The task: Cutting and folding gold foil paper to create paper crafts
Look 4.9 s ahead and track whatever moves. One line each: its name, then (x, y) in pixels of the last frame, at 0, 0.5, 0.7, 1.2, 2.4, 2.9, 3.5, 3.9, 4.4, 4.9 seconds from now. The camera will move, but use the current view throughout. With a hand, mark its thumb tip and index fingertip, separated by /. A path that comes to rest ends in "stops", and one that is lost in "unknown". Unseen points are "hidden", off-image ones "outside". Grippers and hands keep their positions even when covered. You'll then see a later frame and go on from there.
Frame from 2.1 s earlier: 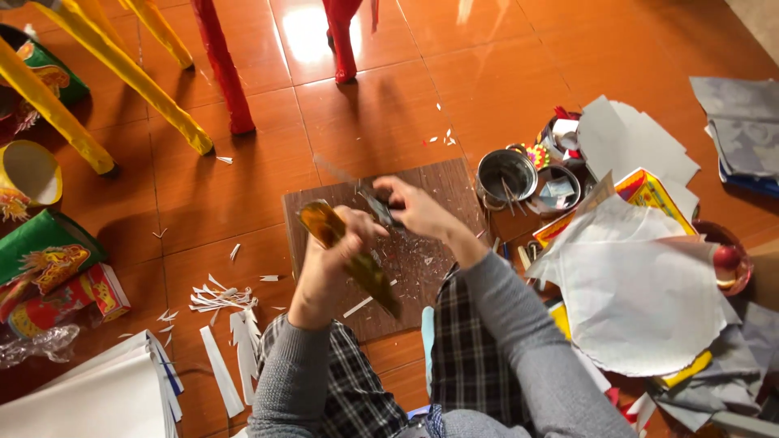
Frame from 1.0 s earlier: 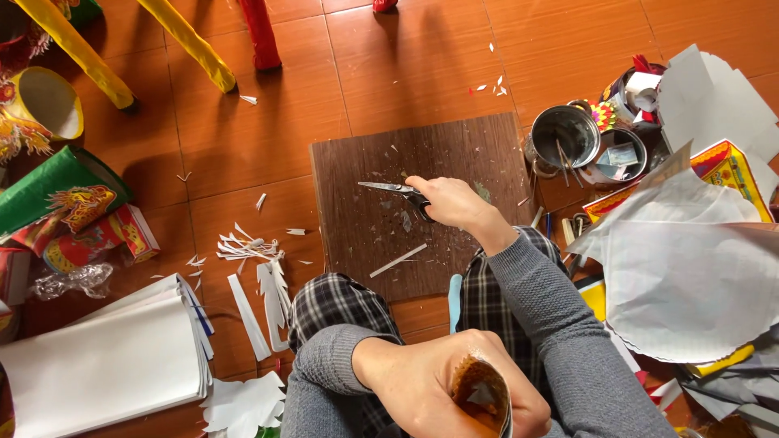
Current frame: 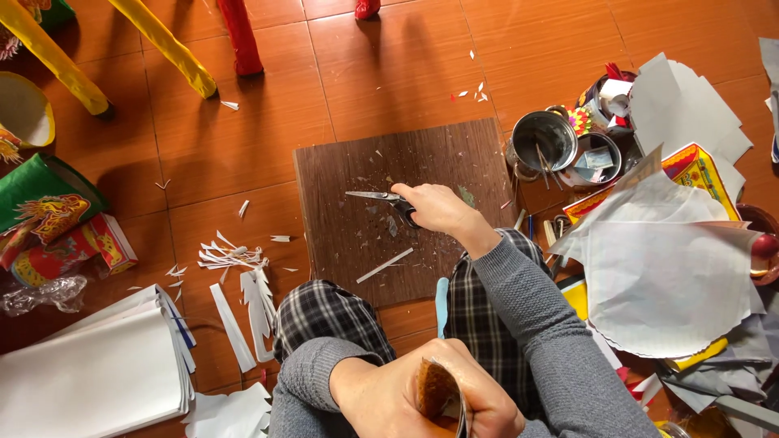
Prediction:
folded gold foil strip: (441, 395) (474, 356) (476, 413) (487, 426) (411, 223) (365, 205) (364, 198) (384, 178) (373, 187) (377, 197)
black-handled scissors: (391, 200) (393, 201) (393, 203) (393, 203) (372, 156) (396, 142) (383, 153) (390, 161) (404, 140) (400, 142)
left hand: outside/(444, 420) outside/(486, 401) outside outside (433, 190)/(444, 182) (341, 135)/(349, 132) (346, 131)/(354, 135) (387, 170)/(388, 155) (374, 141)/(364, 141) (318, 129)/(358, 112)
right hand: (422, 212)/(396, 190) (420, 214)/(396, 190) (422, 214)/(396, 192) (422, 213)/(396, 194) (401, 190)/(395, 155) (388, 169)/(382, 142) (369, 197)/(376, 155) (380, 200)/(373, 166) (378, 180)/(391, 139) (378, 182)/(388, 143)

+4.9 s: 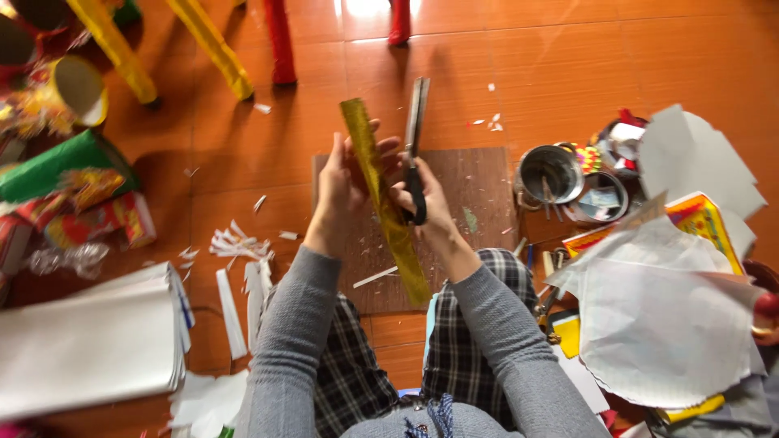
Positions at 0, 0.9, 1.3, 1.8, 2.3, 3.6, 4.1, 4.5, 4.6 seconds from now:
folded gold foil strip: (385, 203) (387, 211) (395, 213) (357, 185) (290, 169) (367, 203) (369, 198) (366, 195) (365, 192)
black-handled scissors: (413, 156) (404, 153) (409, 153) (394, 165) (390, 178) (389, 184) (384, 185) stops
left hand: (340, 135)/(377, 125) (383, 142)/(380, 145) (391, 145)/(397, 145) (319, 126)/(334, 124) (228, 123)/(226, 116) (352, 127)/(360, 141) (344, 125)/(353, 144) stops
right hand: (388, 190)/(401, 156) (384, 187)/(404, 146) (385, 191)/(403, 150) (377, 205)/(393, 162) (386, 217)/(390, 172) (380, 220)/(378, 186) (372, 221)/(372, 181) stops

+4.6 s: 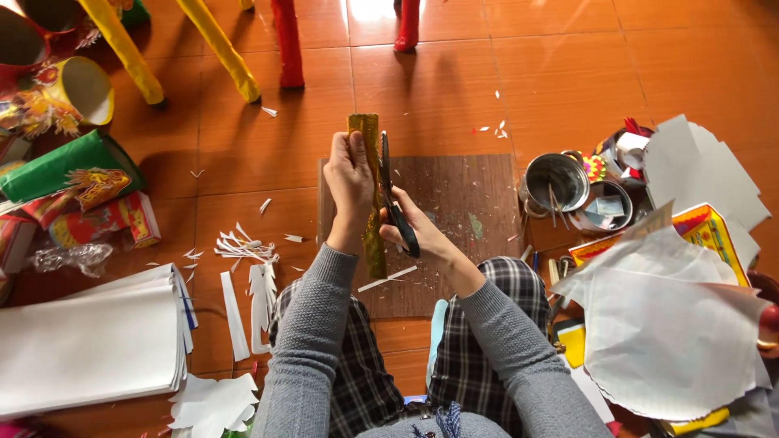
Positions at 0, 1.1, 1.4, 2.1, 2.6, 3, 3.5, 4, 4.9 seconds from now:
folded gold foil strip: (371, 200) (364, 176) (367, 186) (364, 171) (364, 182) (369, 180) (373, 174) stops
left hand: (354, 134)/(361, 150) (350, 137)/(355, 155) (347, 136)/(354, 156) (347, 138)/(351, 157) (343, 139)/(352, 158) (353, 137)/(364, 160) (365, 137)/(366, 151) (369, 139)/(359, 148) (373, 141)/(373, 150)
right hand: (377, 234)/(379, 189) (371, 240)/(377, 188) (366, 237)/(374, 194) (365, 240)/(374, 189) (359, 231)/(367, 194) (368, 225)/(378, 187) (369, 222)/(381, 186) stops

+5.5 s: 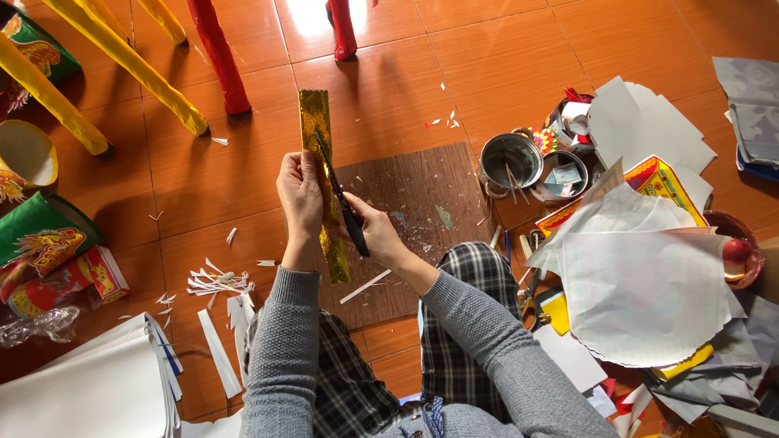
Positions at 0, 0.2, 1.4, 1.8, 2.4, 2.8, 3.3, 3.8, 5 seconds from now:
folded gold foil strip: (325, 186) (325, 186) (326, 187) (309, 179) stops
left hand: (301, 150)/(311, 163) (296, 153)/(313, 165) (306, 149)/(318, 165) (285, 146)/(300, 164) (278, 146)/(296, 166) stops
right hand: (325, 228)/(332, 191) (324, 229)/(331, 190) (325, 231)/(331, 192) (329, 247)/(327, 198) (330, 249)/(328, 200) stops

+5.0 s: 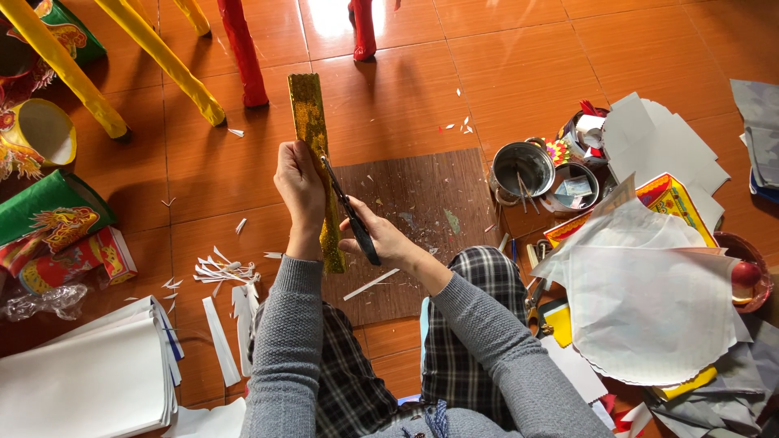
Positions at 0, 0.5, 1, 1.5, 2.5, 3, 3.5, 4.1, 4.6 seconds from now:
folded gold foil strip: (320, 173) (320, 173) (320, 172) (320, 173) (332, 173) (336, 171) (333, 167) stops
left hand: (297, 141)/(313, 162) (297, 141)/(312, 161) (299, 143)/(312, 161) (296, 146)/(308, 161) (310, 149)/(321, 165) (318, 147)/(328, 170) stops
right hand: (339, 249)/(341, 198) (338, 248)/(341, 198) (338, 247)/(340, 196) (338, 245)/(343, 196) (341, 229)/(347, 189) stops

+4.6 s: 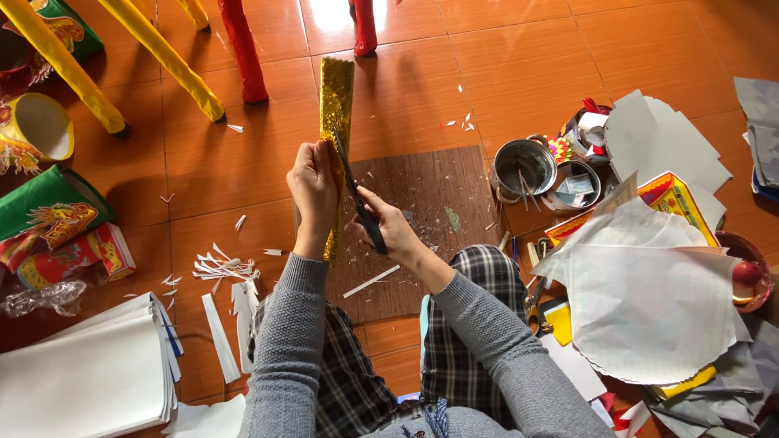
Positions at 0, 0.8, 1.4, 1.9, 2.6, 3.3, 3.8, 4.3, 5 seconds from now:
folded gold foil strip: (333, 158) (311, 154) (317, 155) (314, 156) (334, 155) (318, 160) (329, 157) (322, 156) (327, 150)
black-handled scissors: (355, 193) (344, 211) (346, 209) (344, 204) (354, 195) (345, 199) (352, 197) (347, 202) (349, 205)
left hand: (320, 141)/(329, 165) (288, 140)/(302, 160) (295, 139)/(307, 157) (289, 141)/(307, 159) (320, 147)/(329, 167) (294, 144)/(313, 162) (313, 143)/(327, 165) (300, 142)/(319, 165) (312, 140)/(320, 162)
right hand: (348, 226)/(350, 185) (337, 252)/(339, 198) (338, 250)/(343, 195) (337, 242)/(341, 203) (340, 225)/(350, 186) (340, 235)/(342, 195) (341, 232)/(348, 190) (339, 237)/(344, 198) (338, 246)/(349, 192)

